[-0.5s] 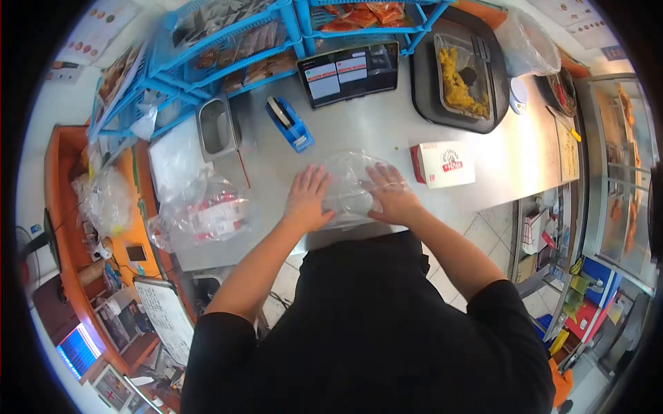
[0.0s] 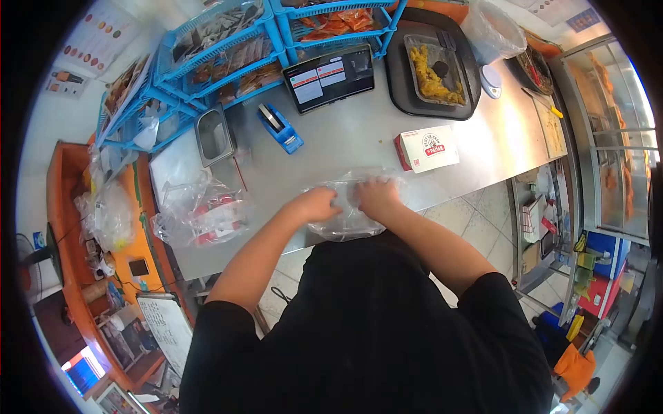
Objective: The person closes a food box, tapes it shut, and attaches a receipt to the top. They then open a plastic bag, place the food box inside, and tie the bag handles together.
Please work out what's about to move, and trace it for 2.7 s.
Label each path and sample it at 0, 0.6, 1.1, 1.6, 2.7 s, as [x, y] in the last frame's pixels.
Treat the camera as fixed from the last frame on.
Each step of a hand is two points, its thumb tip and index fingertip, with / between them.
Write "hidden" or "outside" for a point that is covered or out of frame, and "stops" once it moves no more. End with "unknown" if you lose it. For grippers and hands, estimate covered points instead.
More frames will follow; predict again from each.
clear plastic bag: [349, 206] [337, 187] [326, 176] [322, 172] [427, 230]
left hand: [335, 214]/[332, 202] [327, 218]/[330, 206] [320, 203]/[323, 175] [313, 203]/[310, 168] [450, 292]/[446, 287]
right hand: [362, 203]/[361, 190] [373, 211]/[371, 196] [361, 196]/[351, 166] [357, 189]/[355, 156] [482, 348]/[478, 343]

